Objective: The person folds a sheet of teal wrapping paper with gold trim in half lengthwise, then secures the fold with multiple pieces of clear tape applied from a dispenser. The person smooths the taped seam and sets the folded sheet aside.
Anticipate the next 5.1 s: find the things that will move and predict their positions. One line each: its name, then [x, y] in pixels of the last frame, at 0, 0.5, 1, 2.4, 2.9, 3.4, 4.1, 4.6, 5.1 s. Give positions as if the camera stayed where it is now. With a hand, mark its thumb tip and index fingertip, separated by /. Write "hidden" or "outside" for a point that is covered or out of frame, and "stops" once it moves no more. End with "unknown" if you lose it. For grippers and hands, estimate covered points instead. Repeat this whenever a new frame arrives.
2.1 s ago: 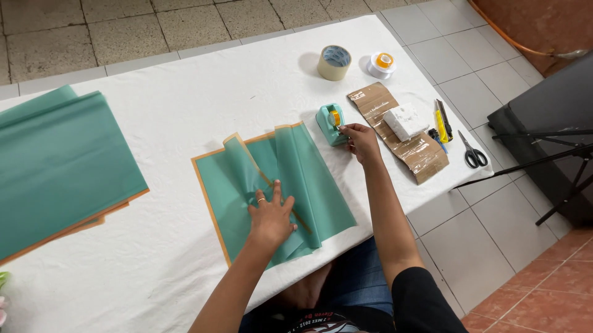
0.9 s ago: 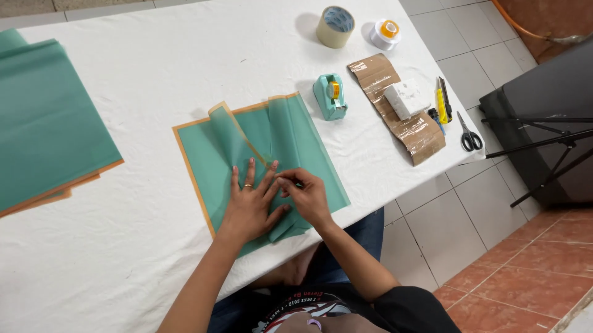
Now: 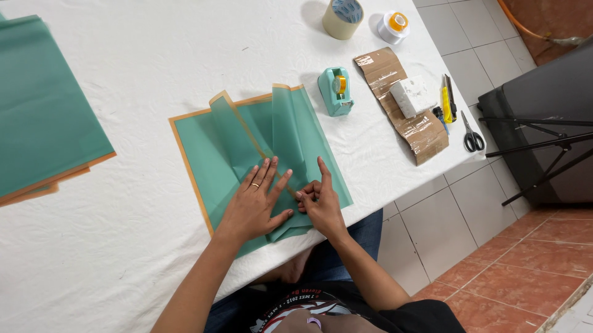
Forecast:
left hand: [295, 212]/[292, 171] [290, 208]/[295, 186] [289, 208]/[288, 185] [293, 215]/[291, 177] [281, 209]/[280, 188] [282, 233]/[285, 211] [277, 235]/[290, 227] [279, 235]/[289, 227] [277, 234]/[288, 231]
right hand: [300, 195]/[321, 159] [298, 194]/[320, 159] [294, 191]/[313, 159] [338, 119]/[338, 120] [287, 216]/[277, 210] [294, 227]/[286, 185] [293, 226]/[282, 183] [294, 227]/[281, 182] [295, 230]/[288, 176]

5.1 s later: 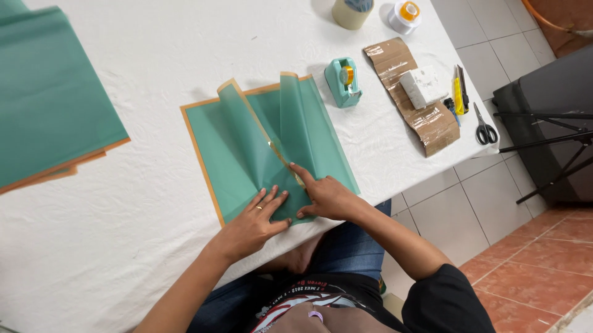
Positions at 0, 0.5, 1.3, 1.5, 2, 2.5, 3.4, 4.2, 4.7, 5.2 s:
left hand: [280, 222]/[292, 219] [258, 196]/[253, 183] [299, 176]/[290, 138] [300, 176]/[291, 137] [298, 176]/[290, 140] [298, 176]/[289, 140] [301, 174]/[291, 139] [300, 174]/[291, 139] [298, 174]/[289, 140] [296, 175]/[287, 141]
right hand: [298, 218]/[293, 165] [329, 153]/[329, 138] [356, 87]/[356, 87] [350, 103]/[349, 105] [349, 102]/[349, 105] [315, 114]/[314, 111] [288, 110]/[245, 105] [289, 114]/[244, 98] [273, 127]/[295, 72] [343, 81]/[358, 75]

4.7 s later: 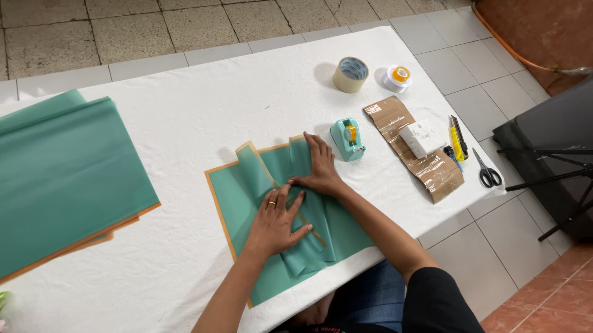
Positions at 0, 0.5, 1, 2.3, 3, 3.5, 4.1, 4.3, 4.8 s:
left hand: [312, 226]/[303, 194] [311, 227]/[300, 195] [310, 230]/[300, 197] [301, 217]/[292, 192] [301, 215]/[294, 190] [301, 216]/[294, 191] [301, 217]/[288, 187] stops
right hand: [287, 182]/[304, 133] [348, 139]/[361, 133] [355, 145]/[356, 145] [288, 177]/[295, 157] [289, 171]/[303, 146] [288, 170]/[300, 147] [287, 167]/[300, 144] [286, 191]/[293, 162] [288, 190]/[292, 160]

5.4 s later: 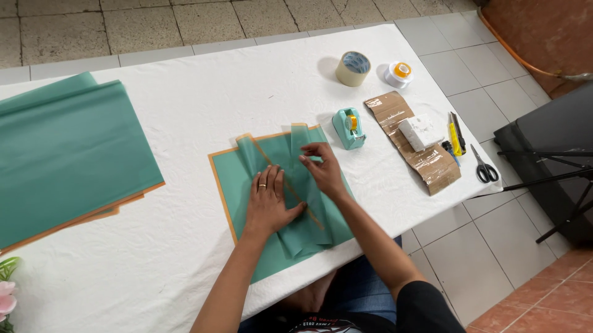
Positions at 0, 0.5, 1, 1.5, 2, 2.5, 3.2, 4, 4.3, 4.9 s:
left hand: [305, 206]/[282, 173] [282, 195]/[274, 164] [271, 182]/[268, 161] [262, 179]/[270, 157] [265, 182]/[272, 162] [266, 181]/[272, 162] [268, 183]/[272, 163] [266, 183]/[268, 160] [265, 182]/[268, 159] [277, 184]/[269, 159]
right hand: [301, 156]/[303, 147] [283, 162]/[282, 156] [279, 165]/[297, 143] [278, 165]/[296, 142] [278, 166]/[296, 140] [278, 166]/[294, 141] [291, 163]/[289, 159] [276, 163]/[284, 164] [279, 169]/[287, 169] [275, 160]/[285, 159]

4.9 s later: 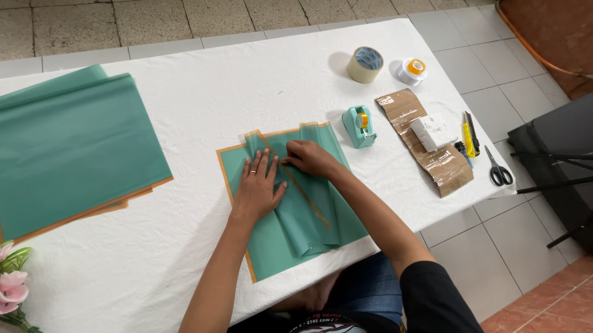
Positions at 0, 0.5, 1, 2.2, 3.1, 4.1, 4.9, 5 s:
teal wrapping sheet with gold trim: [295, 189] [298, 189] [280, 187] [90, 208] stops
teal wrapping sheet with gold trim: [271, 240] [271, 240] [271, 240] [274, 197] [288, 185] [291, 179] stops
left hand: [286, 184]/[278, 158] [272, 188]/[253, 165] [278, 254]/[276, 235] [266, 243]/[249, 222] [311, 221]/[302, 202] [322, 218]/[316, 202] [318, 217]/[305, 181] [319, 217]/[306, 178]
right hand: [284, 159]/[294, 158] [330, 178]/[348, 160] [306, 255]/[301, 230] [335, 237]/[319, 210] [324, 216]/[321, 201] [319, 219]/[317, 199] [324, 214]/[330, 206] [325, 213]/[330, 213]

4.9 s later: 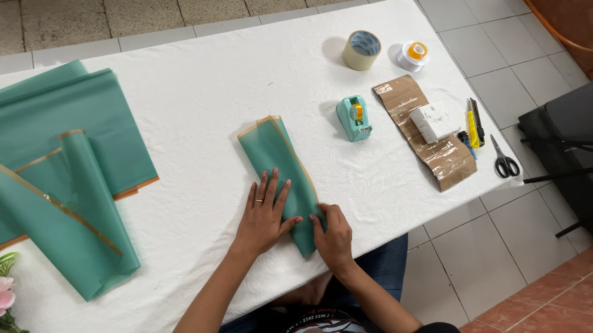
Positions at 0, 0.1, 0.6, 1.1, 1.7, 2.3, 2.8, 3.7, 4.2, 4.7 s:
teal wrapping sheet with gold trim: [282, 180] [281, 178] [273, 188] [259, 193] [258, 197] [259, 199] [261, 199] [289, 185] [293, 184] [291, 180]
left hand: [303, 219]/[290, 181] [305, 219]/[291, 179] [268, 226]/[241, 193] [273, 234]/[277, 212] [274, 214]/[283, 184] [265, 234]/[219, 217] [256, 230]/[249, 214] [300, 212]/[292, 191] [307, 204]/[297, 188] [302, 202]/[297, 188]
right hand: [312, 215]/[318, 206] [313, 214]/[318, 213] [306, 253]/[277, 229] [316, 238]/[309, 200] [313, 239]/[283, 224] [300, 259]/[289, 219] [300, 250]/[292, 218] [316, 223]/[310, 210] [308, 249]/[317, 201] [323, 220]/[310, 203]

